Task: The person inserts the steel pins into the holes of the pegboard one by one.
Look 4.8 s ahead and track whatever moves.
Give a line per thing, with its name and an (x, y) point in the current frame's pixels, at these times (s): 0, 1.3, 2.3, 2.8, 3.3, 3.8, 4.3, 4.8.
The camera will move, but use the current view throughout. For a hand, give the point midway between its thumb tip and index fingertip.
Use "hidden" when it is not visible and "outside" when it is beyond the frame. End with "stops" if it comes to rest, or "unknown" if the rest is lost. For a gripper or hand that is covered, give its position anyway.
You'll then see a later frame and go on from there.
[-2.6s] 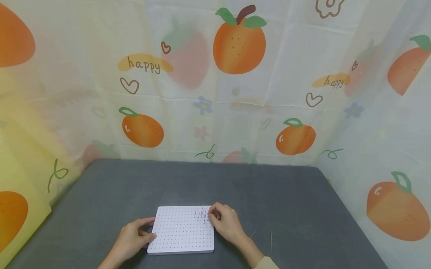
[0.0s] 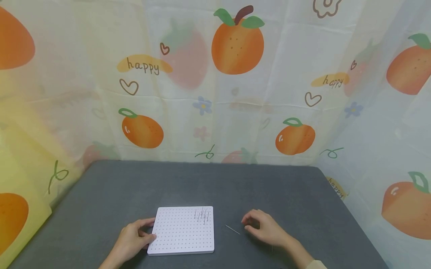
steel pin: hidden (249, 238) (247, 237) (247, 227) (240, 225) (225, 225) (212, 223) (204, 224)
right hand: (240, 225) (245, 235) (246, 233) (244, 225) (235, 222) (222, 222) (209, 219) (201, 220)

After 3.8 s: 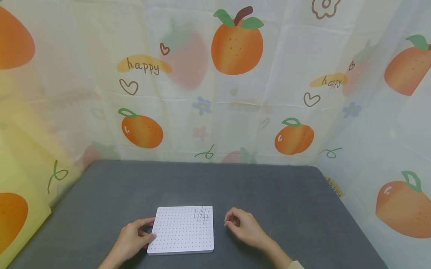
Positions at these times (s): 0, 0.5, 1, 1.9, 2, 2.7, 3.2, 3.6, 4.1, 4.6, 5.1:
steel pin: (225, 224) (212, 223) (203, 223) (198, 223) stops
right hand: (221, 222) (209, 219) (200, 219) (196, 221) (196, 222) (196, 222) (204, 216) (217, 213) (227, 218) (228, 227) (228, 228)

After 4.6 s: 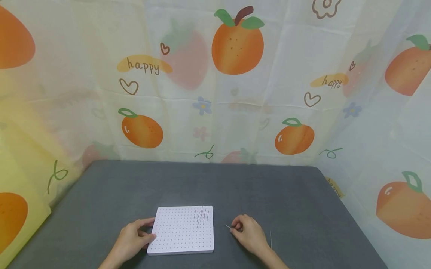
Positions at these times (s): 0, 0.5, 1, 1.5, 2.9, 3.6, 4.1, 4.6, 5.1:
steel pin: (231, 228) (231, 228) (229, 228) (228, 229) (228, 221) (215, 222) (207, 223) stops
right hand: (229, 228) (228, 228) (228, 229) (228, 228) (226, 215) (212, 216) (205, 218) (204, 220) (203, 222)

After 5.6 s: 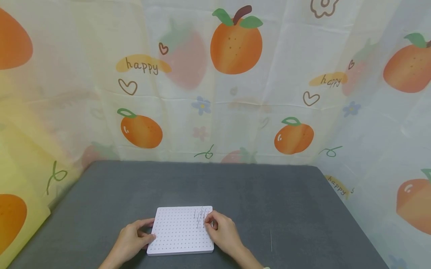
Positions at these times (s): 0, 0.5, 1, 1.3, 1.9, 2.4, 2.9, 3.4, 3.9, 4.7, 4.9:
right hand: (203, 222) (209, 224) (221, 224) (232, 224) (252, 227) (260, 232) (263, 237) stops

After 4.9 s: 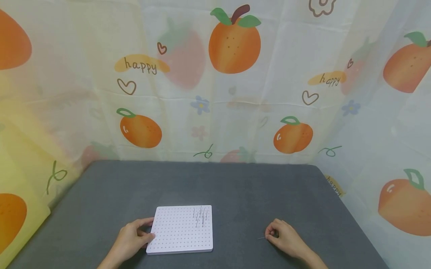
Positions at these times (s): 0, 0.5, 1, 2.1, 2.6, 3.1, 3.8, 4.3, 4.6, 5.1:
steel pin: (263, 238) (264, 230) (264, 227) (248, 222) (237, 221) (224, 221) (209, 224) (202, 226) stops
right hand: (262, 235) (262, 230) (260, 225) (244, 217) (235, 214) (222, 215) (207, 219) (201, 223) stops

